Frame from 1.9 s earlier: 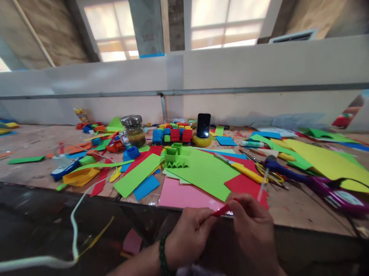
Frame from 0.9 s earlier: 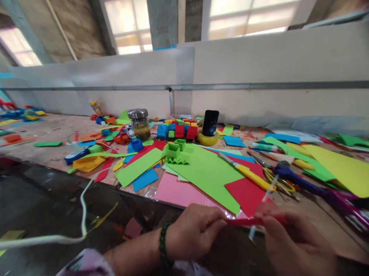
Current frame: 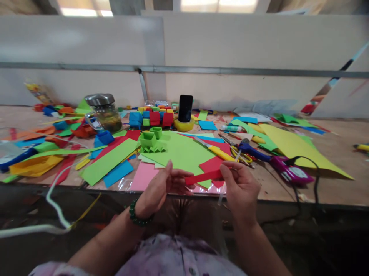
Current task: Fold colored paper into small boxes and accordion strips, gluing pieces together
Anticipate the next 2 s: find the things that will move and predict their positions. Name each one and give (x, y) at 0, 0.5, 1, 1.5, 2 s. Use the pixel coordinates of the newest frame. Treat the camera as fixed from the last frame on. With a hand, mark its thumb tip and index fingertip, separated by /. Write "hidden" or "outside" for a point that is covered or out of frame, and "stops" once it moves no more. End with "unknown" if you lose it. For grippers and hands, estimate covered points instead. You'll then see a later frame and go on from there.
narrow red paper strip: (204, 177) (213, 181) (203, 180) (204, 186) (201, 189)
left hand: (176, 161)/(192, 179) (195, 181)/(197, 189) (202, 187)/(202, 202) (205, 193)/(203, 207) (203, 194)/(201, 205)
right hand: (222, 166)/(223, 164) (234, 169)/(237, 165) (205, 182)/(206, 172) (207, 178)/(209, 187) (203, 183)/(203, 187)

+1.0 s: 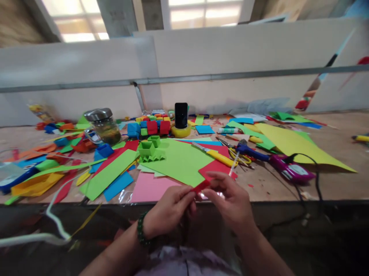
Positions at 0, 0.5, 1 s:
narrow red paper strip: (201, 186) (203, 193) (199, 196)
right hand: (203, 189)/(203, 178) (205, 184)/(208, 193) (201, 190)/(201, 193)

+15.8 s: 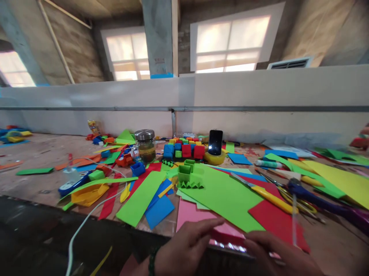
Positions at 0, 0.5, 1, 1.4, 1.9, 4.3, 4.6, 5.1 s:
narrow red paper strip: (227, 238) (237, 215) (248, 215) (231, 217) (234, 221) (222, 213) (225, 214) (232, 218)
blue paper strip: (158, 194) (158, 194) (158, 194) (158, 194) (158, 194) hidden (198, 201) (203, 213)
left hand: (213, 236)/(222, 223) (225, 208)/(228, 207) (216, 195)/(215, 190) (226, 205)/(231, 213) (207, 221)/(205, 214) unknown

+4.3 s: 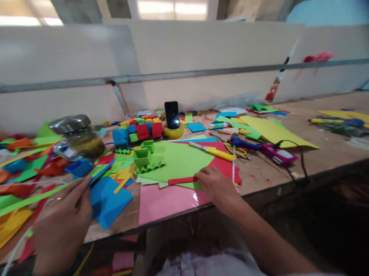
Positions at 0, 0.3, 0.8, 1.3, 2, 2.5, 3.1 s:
blue paper strip: hidden (159, 180) (167, 187) (164, 193) stops
right hand: (200, 178)/(195, 177) (195, 187)/(187, 187) (202, 188)/(194, 186) (202, 191)/(191, 185) stops

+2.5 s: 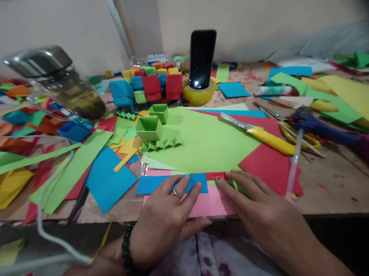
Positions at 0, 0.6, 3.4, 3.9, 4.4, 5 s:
left hand: (209, 220)/(199, 185) (208, 217)/(200, 185) (210, 219)/(205, 180) stops

